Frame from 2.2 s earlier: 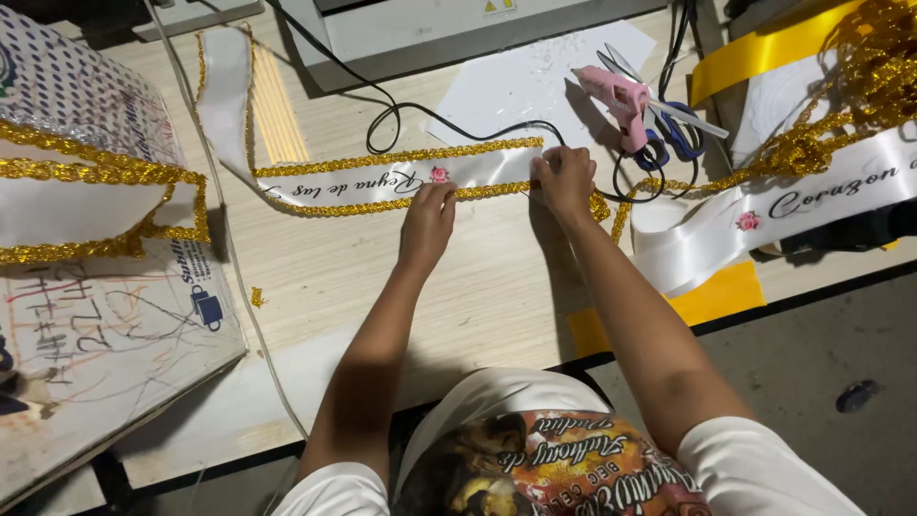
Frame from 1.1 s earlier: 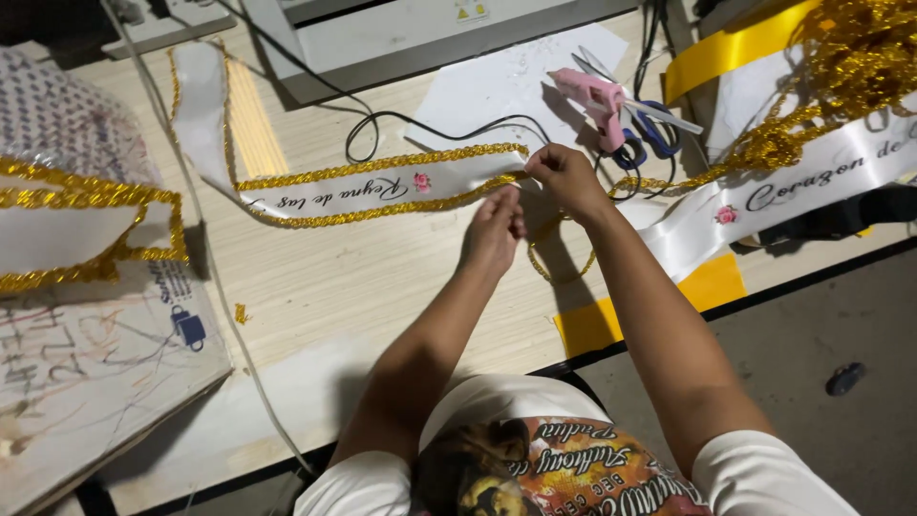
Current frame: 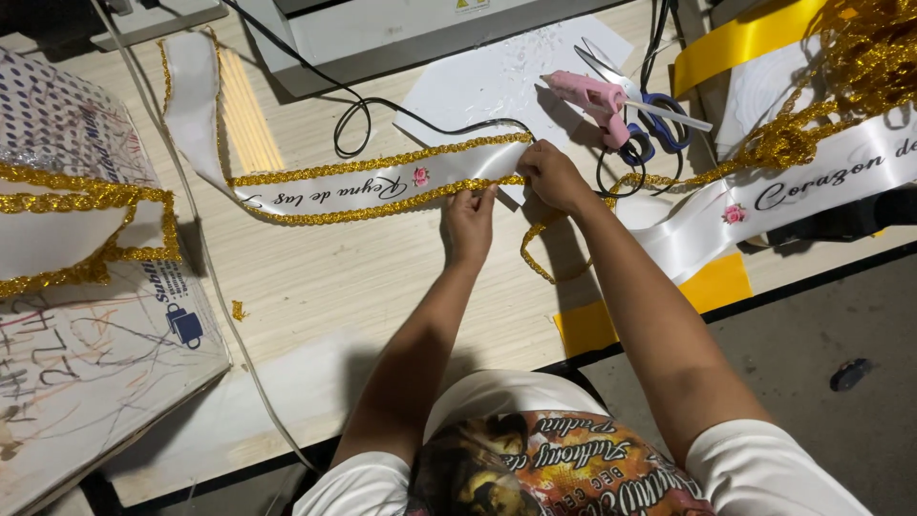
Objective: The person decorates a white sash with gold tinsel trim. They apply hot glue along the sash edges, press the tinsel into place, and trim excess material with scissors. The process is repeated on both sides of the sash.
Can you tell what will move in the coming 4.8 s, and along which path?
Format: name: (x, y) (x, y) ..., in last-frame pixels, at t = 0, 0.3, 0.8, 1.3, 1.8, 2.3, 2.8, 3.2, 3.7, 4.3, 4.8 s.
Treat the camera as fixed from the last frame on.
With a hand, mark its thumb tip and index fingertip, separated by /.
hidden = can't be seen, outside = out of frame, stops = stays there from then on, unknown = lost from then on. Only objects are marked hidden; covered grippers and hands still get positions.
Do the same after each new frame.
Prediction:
gold tinsel trim strand: (553, 278) (552, 277) (549, 275) (545, 272) (545, 271) (550, 273) (546, 276) (546, 271) (533, 271) (589, 236) (587, 236)
blue-handled scissors: (639, 103) (639, 103) (639, 103) (639, 103) (639, 103) (639, 101) (663, 83) (787, 112) (560, 269) (533, 235) (531, 232)
left hand: (495, 189)/(486, 208) (485, 187)/(483, 193) (470, 186)/(469, 194) (479, 188)/(477, 192) (503, 187)/(515, 191) (502, 175)/(504, 187) (498, 174)/(497, 183) (500, 168)/(501, 180) (493, 163)/(501, 170) (504, 163)/(512, 160) (505, 162)/(529, 160)
right hand: (530, 173)/(519, 169) (529, 180)/(515, 173) (530, 171)/(523, 165) (510, 183)/(513, 183) (515, 184)/(517, 183) (651, 144)/(656, 142) (667, 132)/(688, 100) (751, 140)/(777, 113) (560, 310)/(551, 285) (537, 270)/(521, 262) (538, 266)/(518, 257)

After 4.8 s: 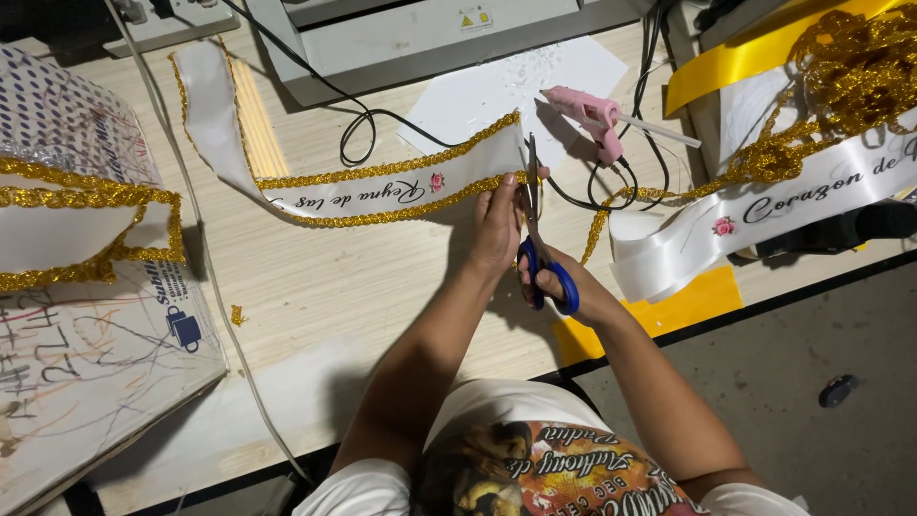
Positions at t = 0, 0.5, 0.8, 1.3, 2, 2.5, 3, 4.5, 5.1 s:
gold tinsel trim strand: (590, 249) (588, 250) (587, 249) (587, 250) (588, 250) (587, 249) (587, 249) (526, 275) (549, 236)
blue-handled scissors: (537, 244) (538, 242) (537, 241) (538, 240) (538, 240) (536, 240) (537, 239) (654, 192) (654, 192)
left hand: (512, 176)/(534, 175) (513, 179)/(526, 179) (515, 178)/(519, 174) (519, 182)/(520, 177) (521, 182)/(521, 178) (520, 181)/(518, 186) (523, 184)/(523, 190) (523, 232)/(530, 212) (457, 209)/(456, 196)
right hand: (543, 278)/(522, 269) (544, 276)/(523, 266) (546, 277)/(522, 263) (545, 274)/(522, 263) (548, 272)/(517, 263) (551, 267)/(522, 273) (557, 267)/(523, 272) (540, 229)/(549, 197) (595, 206)/(605, 181)

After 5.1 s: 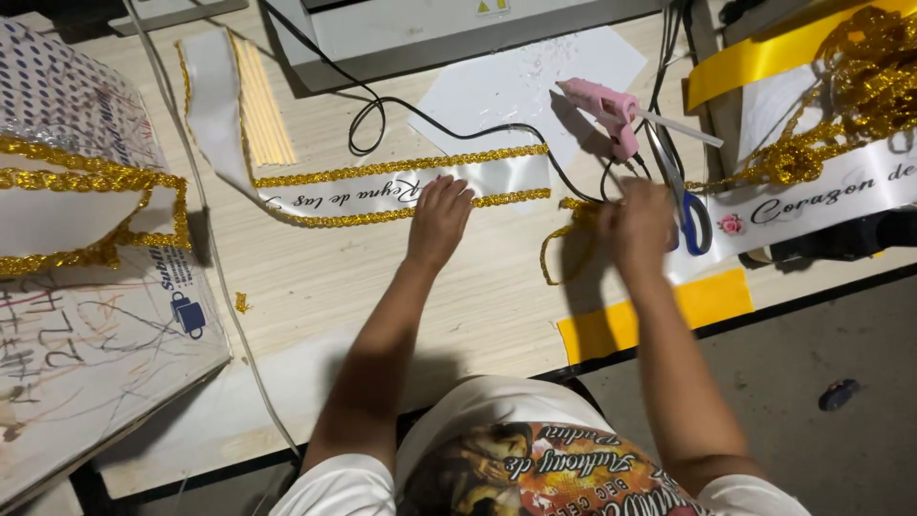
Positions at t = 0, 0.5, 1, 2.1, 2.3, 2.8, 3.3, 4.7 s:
white "Reyna de las Flores" sash: (319, 199) (318, 199) (318, 199) (318, 199) (318, 199) (328, 195) (412, 220) (573, 191)
gold tinsel trim strand: (566, 236) (596, 225) stops
left hand: (470, 205)/(470, 192) (474, 206)/(473, 196) (472, 206)/(473, 198) (405, 233)/(404, 222) (371, 208)/(365, 206) (249, 196)/(243, 189) (338, 216)/(318, 171) (446, 221)/(444, 212)
right hand: (613, 206)/(624, 180) (504, 225)/(511, 187) (543, 224)/(544, 189) (522, 222)/(523, 188) (535, 207)/(534, 179) (539, 184)/(539, 189) (448, 244)/(458, 153) (692, 221)/(709, 211)

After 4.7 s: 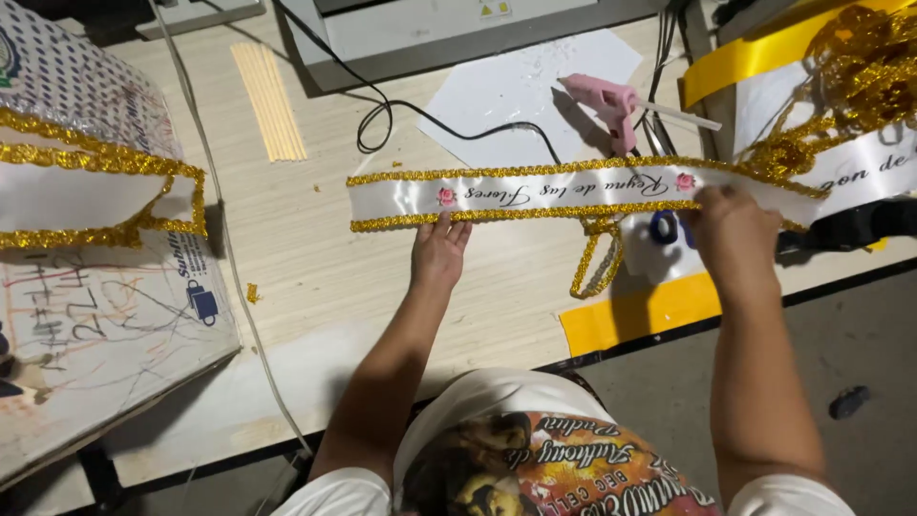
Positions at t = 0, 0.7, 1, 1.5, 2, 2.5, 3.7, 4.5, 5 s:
gold tinsel trim strand: (596, 265) (588, 311) (526, 279) (433, 265) (475, 248) stops
pink hot glue gun: (608, 102) (608, 102) (608, 102) (608, 102) (608, 102) (583, 71) (343, 197) (341, 193) (341, 183)
left hand: (446, 215)/(445, 207) (455, 224)/(464, 222) (475, 248)/(508, 269) (363, 292)/(368, 288) (371, 277)/(375, 260) (387, 262)/(386, 252) stops
right hand: (683, 214)/(700, 205) (618, 321)/(618, 321) (486, 331)/(488, 326) (472, 248)/(473, 251) (609, 129)/(652, 108) (587, 98)/(597, 82) (360, 206)/(367, 195) (352, 207)/(364, 194) (353, 193)/(364, 180)

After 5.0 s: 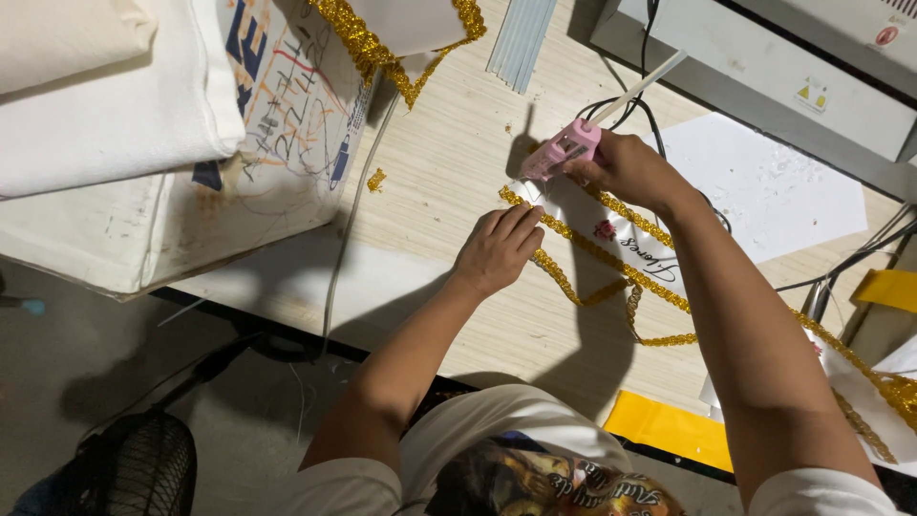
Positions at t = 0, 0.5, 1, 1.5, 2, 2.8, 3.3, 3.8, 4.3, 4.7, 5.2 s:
gold tinsel trim strand: (606, 291) (606, 291) (606, 291) (606, 291) (606, 291) (589, 229) (566, 137) (518, 131) (513, 139) stops
pink hot glue gun: (563, 149) (582, 132) (590, 123) (603, 120) (822, 192) (812, 189) stops
left hand: (529, 242)/(536, 229) (529, 241)/(536, 229) (530, 243)/(537, 229) (532, 240)/(538, 228) (530, 247)/(536, 233) (570, 237)/(579, 206) (517, 157)/(523, 153) (495, 156)/(489, 161) (491, 162)/(488, 163) stops
right hand: (570, 168)/(579, 161) (587, 153)/(602, 142) (593, 144)/(610, 143) (607, 144)/(615, 138) (811, 215)/(825, 201) (620, 223)/(613, 220) (585, 134)/(583, 125) (530, 123)/(530, 113) stops

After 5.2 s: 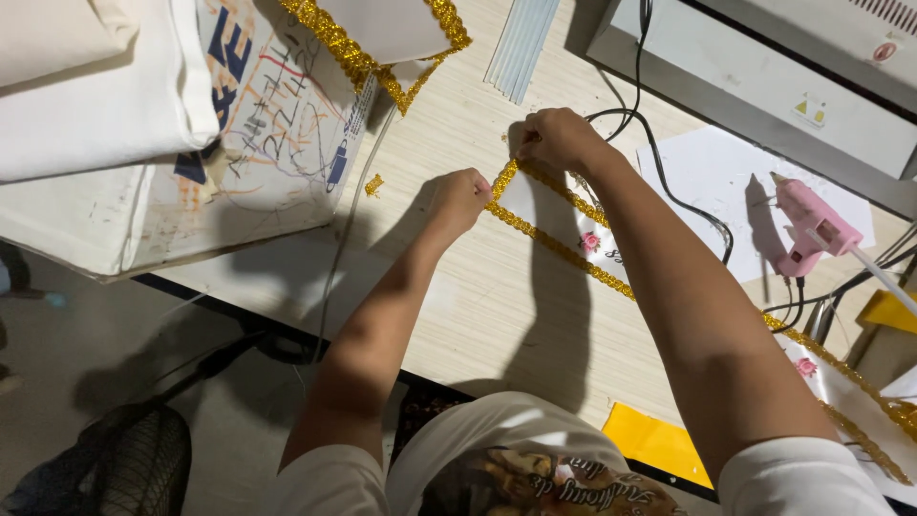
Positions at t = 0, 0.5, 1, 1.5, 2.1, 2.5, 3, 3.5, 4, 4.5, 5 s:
gold tinsel trim strand: (510, 172) (509, 173) (510, 175) (509, 175) (514, 173) (514, 170) (541, 140) (560, 151) stops
left hand: (490, 192)/(486, 191) (490, 191)/(487, 192) (490, 192)/(488, 192) (489, 192)/(488, 193) (487, 192)/(509, 171) (490, 194)/(510, 175) (488, 195)/(507, 172) (494, 232)/(506, 212) (497, 239)/(507, 218) (499, 238)/(507, 218) (500, 239)/(507, 226)
right hand: (522, 157)/(524, 138) (523, 157)/(525, 142) (526, 157)/(526, 143) (525, 159)/(527, 143) (522, 160)/(523, 145) (528, 146)/(530, 135) (529, 192)/(519, 162) (528, 221)/(528, 168) (540, 187)/(531, 176) (560, 169)/(551, 162) (509, 199)/(526, 177)

